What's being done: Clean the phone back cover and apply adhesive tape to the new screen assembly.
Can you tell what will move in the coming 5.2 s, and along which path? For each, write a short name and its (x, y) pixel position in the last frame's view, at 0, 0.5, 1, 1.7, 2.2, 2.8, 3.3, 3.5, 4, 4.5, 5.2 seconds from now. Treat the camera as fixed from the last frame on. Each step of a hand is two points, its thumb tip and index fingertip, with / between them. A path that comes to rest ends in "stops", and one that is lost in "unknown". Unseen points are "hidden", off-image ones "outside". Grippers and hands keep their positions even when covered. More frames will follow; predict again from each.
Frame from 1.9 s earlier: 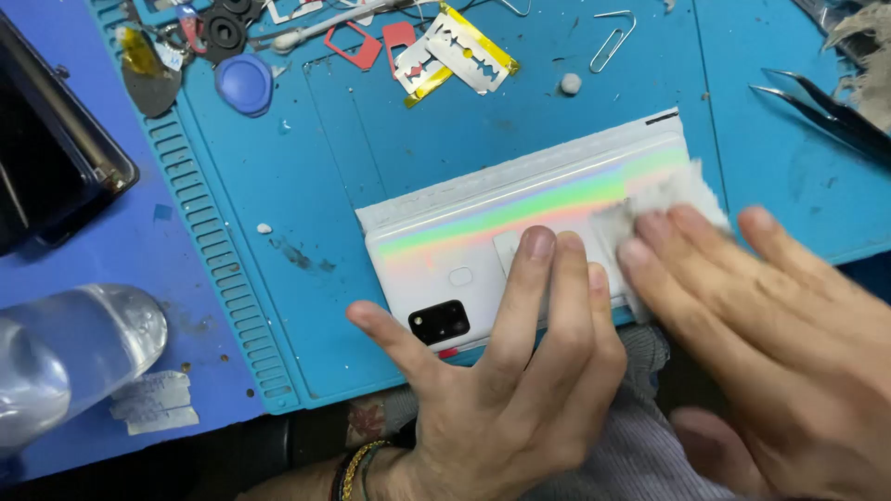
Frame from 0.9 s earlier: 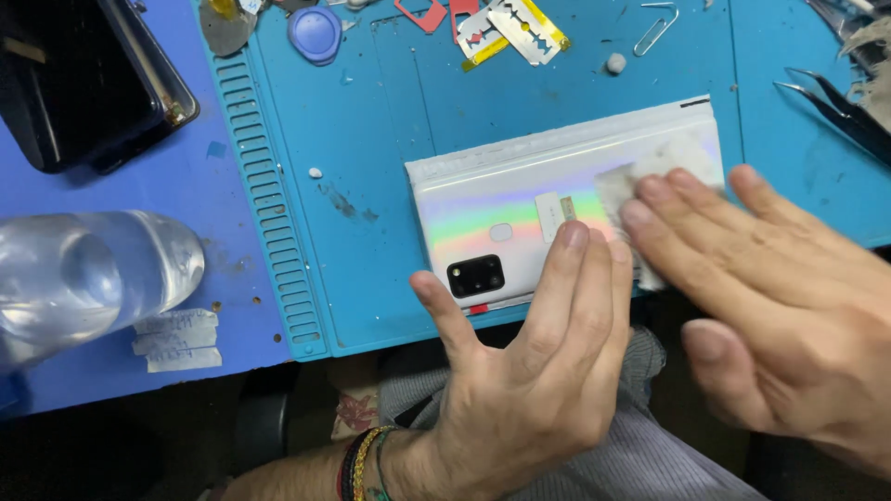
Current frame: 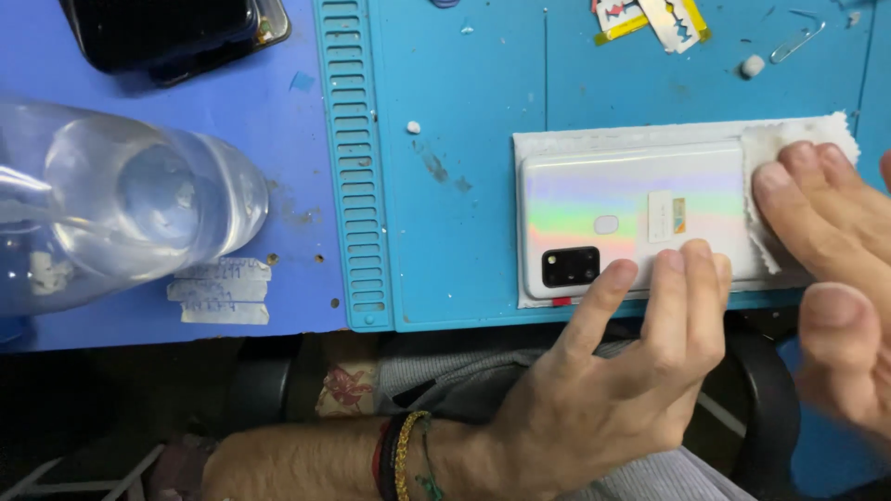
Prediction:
white Samsung phone: (674, 216) (685, 220) (696, 217) (689, 210) (688, 206) (672, 218) (667, 220) (673, 210) (678, 208) stops
small white cleaning cloth: (794, 153) (773, 203) (749, 217) (802, 219) (637, 209) (608, 225) (607, 223) (632, 214) (632, 220) (733, 227) (618, 233)
left hand: (720, 301)/(721, 251) (707, 346)/(728, 267) (677, 319)/(652, 208) (594, 357)/(633, 153) (581, 359)/(624, 163) (573, 338)/(605, 161) (574, 335)/(604, 159) (582, 349)/(606, 155) (567, 347)/(615, 158) (564, 341)/(609, 153) (569, 350)/(613, 153)
right hand: (827, 295)/(779, 180) (836, 350)/(751, 238) (757, 375)/(728, 250) (806, 350)/(797, 242) (600, 360)/(596, 241) (587, 377)/(552, 263) (585, 365)/(555, 266) (592, 363)/(564, 255) (574, 378)/(560, 267) (715, 376)/(693, 268) (598, 389)/(572, 268)

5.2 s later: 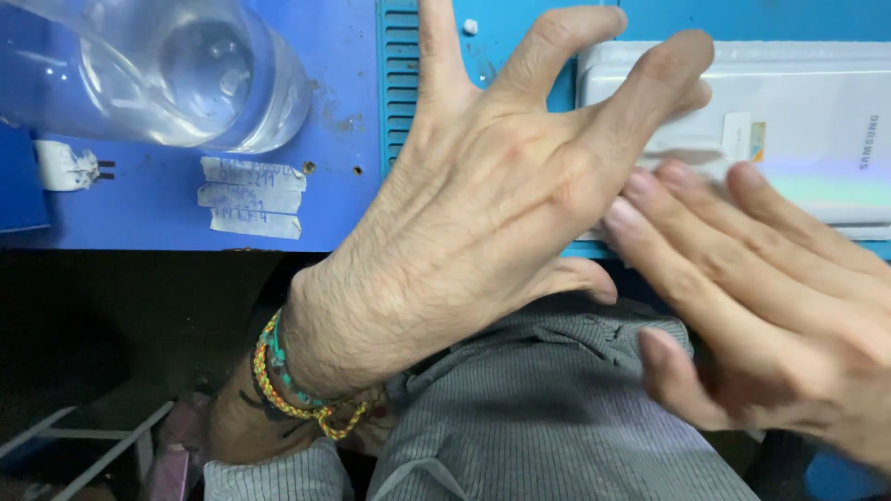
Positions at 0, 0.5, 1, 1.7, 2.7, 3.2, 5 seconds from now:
white Samsung phone: (755, 136) (759, 133) (757, 136) (774, 133) (772, 138) (724, 131) (752, 140)
small white cleaning cloth: (682, 156) (690, 147) (701, 150) (713, 151) (703, 137) (649, 111) hidden
left hand: (604, 302)/(692, 52) (622, 283)/(726, 29) (614, 302)/(714, 28) (635, 309)/(721, 24) (599, 273)/(602, 240) (593, 313)/(613, 252) (660, 275)/(661, 204)
right hand: (643, 329)/(622, 200) (635, 318)/(622, 186) (662, 322)/(639, 197) (637, 355)/(650, 194) (625, 370)/(648, 160) (659, 332)/(611, 150) unknown

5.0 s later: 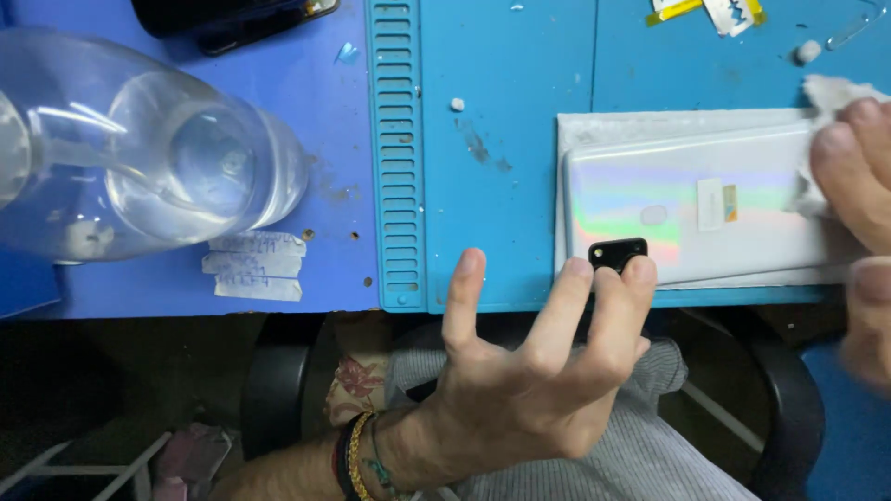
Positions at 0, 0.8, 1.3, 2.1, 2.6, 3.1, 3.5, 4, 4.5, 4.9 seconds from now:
white Samsung phone: (724, 203) (740, 198) (727, 198) (832, 161) outside outside outside (864, 214) (849, 225) (858, 201)
small white cleaning cloth: hidden outside outside outside (834, 215) (770, 233) (790, 240) (789, 215) (789, 191) (788, 176)
left hand: (648, 325)/(646, 258) (688, 333)/(652, 269) (677, 334)/(647, 271) (874, 280)/(881, 152) outside outside/(883, 150) (859, 271)/(851, 193) (796, 231)/(775, 185) (762, 237)/(755, 198) (772, 255)/(771, 208)

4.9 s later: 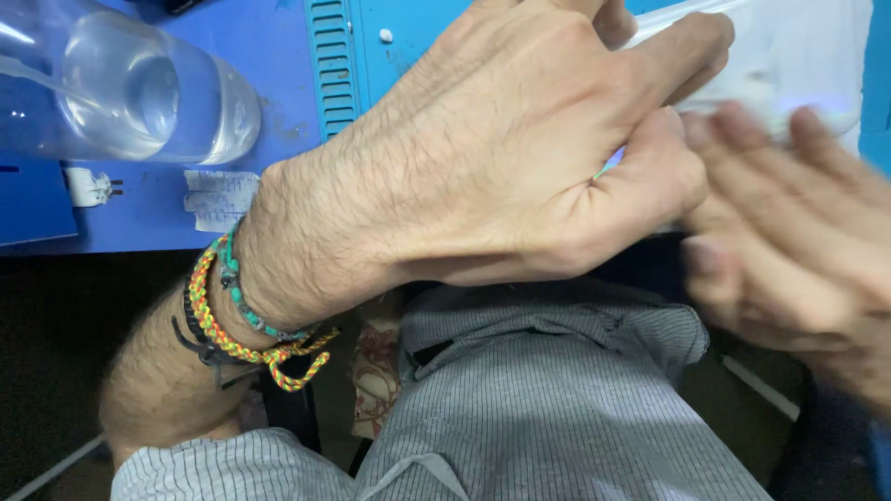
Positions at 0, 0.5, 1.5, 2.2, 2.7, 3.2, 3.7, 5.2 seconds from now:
white Samsung phone: (745, 77) (731, 61) (655, 108) (605, 145) (622, 147) (652, 106) (702, 65) hidden
small white cleaning cloth: (745, 86) (776, 114) outside (512, 56) (591, 29) (667, 3) (516, 167) (523, 205)
left hand: (659, 151)/(665, 102) (806, 235)/(735, 25) (706, 172)/(708, 160) (563, 174)/(612, 99) (630, 161)/(653, 112) (675, 173)/(727, 118) (656, 179)/(676, 151) unknown
right hand: (712, 244)/(674, 166) (760, 262)/(723, 152) (852, 91)/(776, 39) (521, 133)/(468, 117) unknown

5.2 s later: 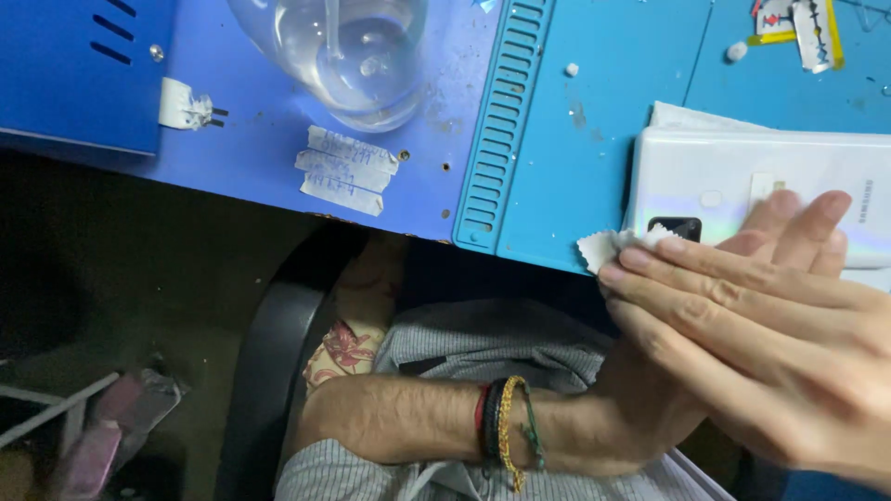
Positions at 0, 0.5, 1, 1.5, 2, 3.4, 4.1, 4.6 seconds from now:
small white cleaning cloth: (620, 250) (838, 223) outside outside outside outside stops

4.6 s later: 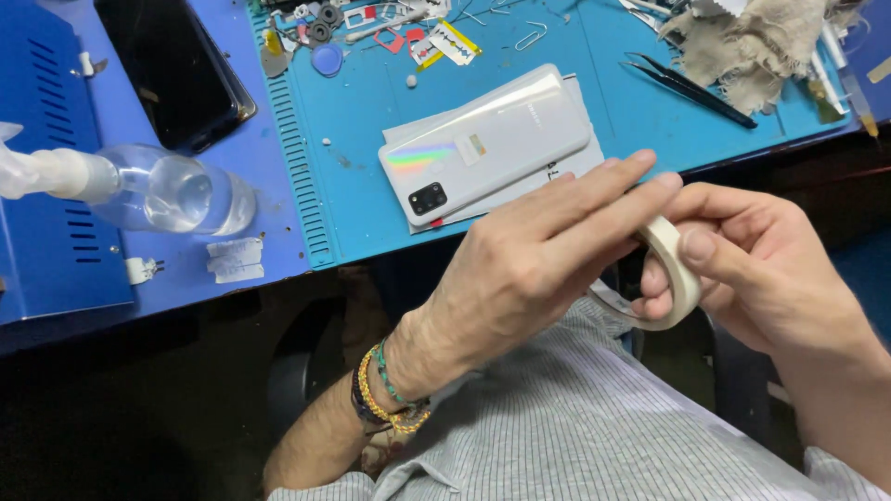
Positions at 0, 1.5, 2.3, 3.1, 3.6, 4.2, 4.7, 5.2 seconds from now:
white Samsung phone: (484, 145) (484, 145) (484, 145) (484, 145) (484, 145) (484, 145) (484, 145) (502, 132)
roll of masking tape: (654, 274) (564, 210) (545, 235) (474, 190) (520, 183) (630, 215) (660, 184) (731, 184)
torn strip of masking tape: hidden hidden hidden hidden hidden hidden (592, 238) (684, 223)
left hand: (621, 243)/(650, 184) (518, 239)/(513, 258) (536, 289)/(539, 235) (552, 226)/(524, 202) (498, 229)/(518, 217) (561, 245)/(547, 206) (542, 257)/(565, 241) (492, 154)/(471, 99)
right hand: (689, 242)/(648, 229) (583, 267)/(586, 227) (617, 210)/(616, 173) (554, 184)/(546, 168) (590, 168)/(600, 100) (594, 282)/(587, 226) (614, 236)/(602, 186) (700, 210)/(689, 189)

